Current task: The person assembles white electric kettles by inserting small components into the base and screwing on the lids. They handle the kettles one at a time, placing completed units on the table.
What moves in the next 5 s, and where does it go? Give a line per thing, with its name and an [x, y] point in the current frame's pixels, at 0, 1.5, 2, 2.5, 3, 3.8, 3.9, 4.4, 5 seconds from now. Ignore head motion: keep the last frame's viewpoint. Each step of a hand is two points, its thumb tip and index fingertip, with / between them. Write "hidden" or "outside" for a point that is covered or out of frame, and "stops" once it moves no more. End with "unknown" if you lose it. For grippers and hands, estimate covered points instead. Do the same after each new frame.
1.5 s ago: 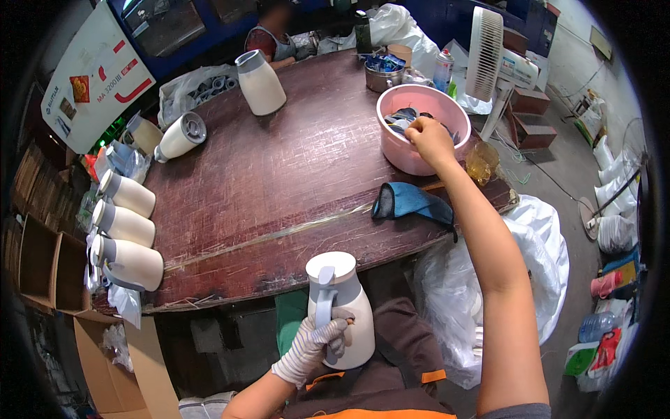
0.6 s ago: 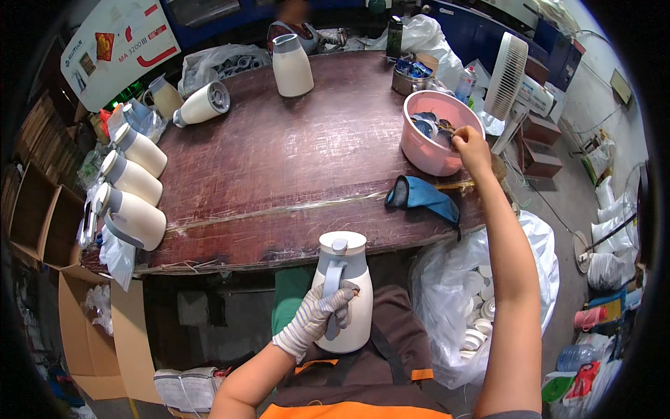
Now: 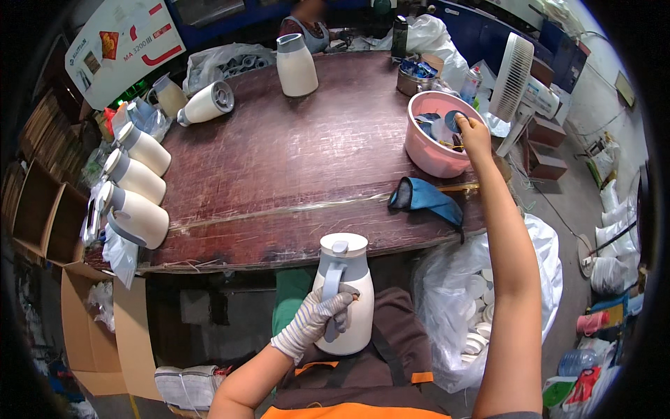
white kettle with grey handle: [343, 295] [342, 295] [341, 301] [339, 297] [337, 299] [333, 306] [330, 305] [313, 320] [176, 187]
round blue and white hang tag: [455, 122] [316, 234] [334, 263] [350, 289] [308, 268] [362, 279] [344, 296] [267, 310] [155, 194]
left hand: [349, 296]/[355, 296] [328, 233]/[327, 223] [356, 262]/[355, 220] [323, 288]/[323, 273] [306, 269]/[306, 261] [314, 294]/[310, 283] [313, 289]/[307, 279] [294, 300]/[283, 280] [177, 211]/[162, 211]
right hand: [456, 114]/[456, 124] [426, 171]/[422, 180] [355, 257]/[349, 243] [372, 279]/[370, 278] [370, 273]/[358, 259] [376, 268]/[373, 269] [364, 285]/[361, 288] [374, 306]/[375, 309] [382, 303]/[377, 302]

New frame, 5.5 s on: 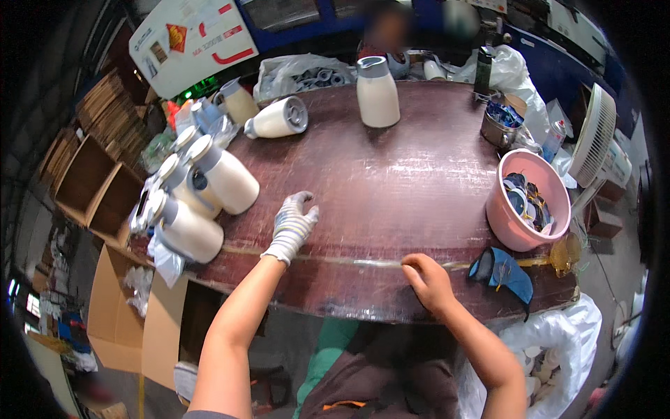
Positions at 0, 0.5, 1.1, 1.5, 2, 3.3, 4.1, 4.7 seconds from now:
white kettle with grey handle: [377, 93] [384, 95] [423, 378] outside [427, 369] [385, 377] [402, 375] [382, 392]
white kettle lid with grey lever: hidden hidden hidden hidden hidden [415, 390] [459, 353] [393, 417]
left hand: [315, 209]/[307, 196] [374, 79]/[364, 66] [413, 340]/[426, 297] [430, 389]/[454, 371] [401, 382]/[403, 370] [403, 363]/[406, 348] [402, 410]/[419, 389] [427, 376]/[435, 363]
right hand: [408, 271]/[408, 264] [402, 247]/[402, 244] [442, 277]/[414, 276] [440, 353]/[426, 357] [491, 380]/[504, 374] [409, 391]/[419, 365] [453, 333]/[452, 325] outside

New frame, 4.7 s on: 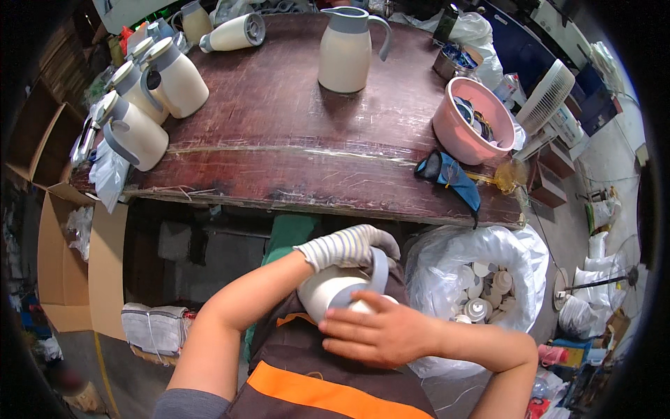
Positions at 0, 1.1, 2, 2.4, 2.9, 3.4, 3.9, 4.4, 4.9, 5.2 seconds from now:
white kettle with grey handle: [340, 293] [356, 274] [355, 261] [366, 237] [358, 249] [358, 252] [362, 253] [353, 257] [342, 256] [344, 256]
round blue and white hang tag: [448, 171] [448, 171] [448, 171] [455, 182] [353, 246] [343, 229] [383, 223] [418, 217] [366, 256] [364, 259]
white kettle lid with grey lever: [366, 306] [404, 246] [397, 230] [396, 175] [388, 192] [388, 198] [397, 198] [377, 199] [362, 198] [371, 198]
left hand: [388, 267]/[392, 255] [375, 270]/[372, 252] [383, 288]/[384, 285] [373, 251]/[376, 256] [353, 251]/[351, 246] [339, 225]/[341, 223] [352, 245]/[356, 231] [354, 244]/[350, 233] [335, 247]/[335, 230] [332, 240]/[331, 227]
right hand: [358, 351]/[332, 335] [391, 242]/[399, 223] [386, 238]/[384, 220] [451, 182]/[460, 175] [387, 247]/[376, 245] [408, 244]/[399, 246] [386, 249]/[386, 220] [429, 210]/[424, 213] [380, 260]/[375, 264] [381, 263]/[375, 266]

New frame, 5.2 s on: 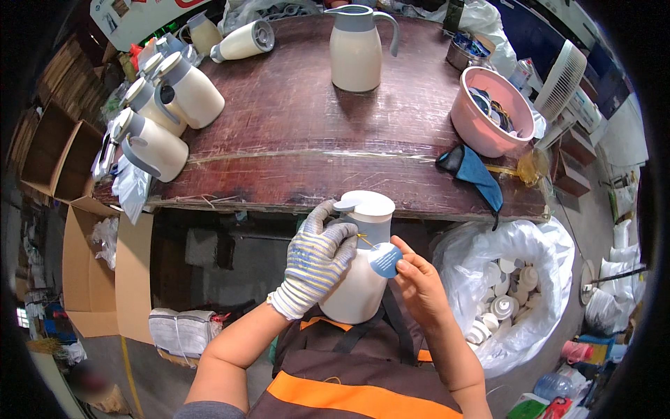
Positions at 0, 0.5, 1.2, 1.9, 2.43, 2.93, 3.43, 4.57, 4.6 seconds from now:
white kettle with grey handle: [356, 260] [349, 260] [275, 240] [194, 112] [188, 116] stops
white kettle with grey handle: [356, 50] [356, 50] [356, 50] [356, 50] [364, 49] [332, 87] [338, 280] [352, 297] [353, 297]
round blue and white hang tag: [385, 260] [366, 275] [225, 251] hidden hidden hidden hidden hidden hidden
white kettle lid with grey lever: [367, 203] [359, 199] [239, 181] [168, 81] [160, 86] stops
left hand: [352, 242]/[350, 228] [326, 211]/[324, 204] [235, 204]/[247, 193] [207, 141]/[207, 159] [373, 42]/[375, 19] [294, 71]/[282, 69] [320, 249]/[334, 217] [362, 273]/[372, 248] [361, 267]/[368, 241]
right hand: [402, 263]/[396, 266] [377, 284]/[378, 283] [401, 286]/[394, 287] [426, 232]/[424, 227] [423, 187]/[425, 183] [426, 180]/[426, 179] [507, 279]/[516, 272] [384, 317]/[383, 282] [381, 326]/[372, 296]

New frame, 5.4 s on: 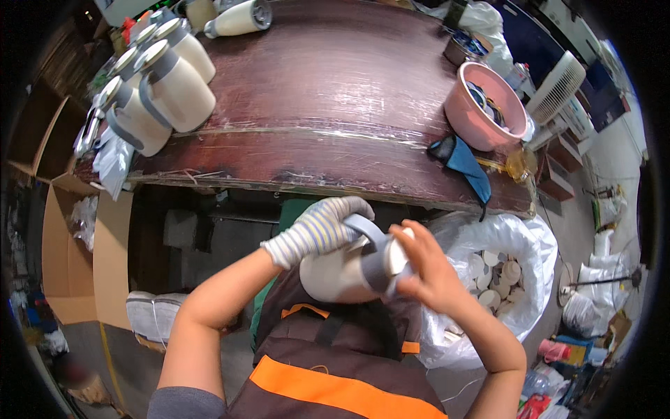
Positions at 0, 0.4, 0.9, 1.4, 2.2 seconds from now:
white kettle with grey handle: [348, 266] [353, 270] [368, 226] [367, 223] [357, 232]
white kettle lid with grey lever: [399, 255] [404, 237] [381, 178] [375, 175] [376, 178]
round blue and white hang tag: hidden hidden [485, 106] [498, 97] [352, 232]
left hand: [367, 236]/[368, 219] [376, 268]/[367, 264] [373, 237]/[377, 239] [367, 231]/[374, 233] [358, 234]/[359, 224]
right hand: [392, 288]/[397, 230] [397, 245]/[398, 218] [486, 106]/[487, 106] [505, 101]/[504, 101] [375, 238]/[376, 242]

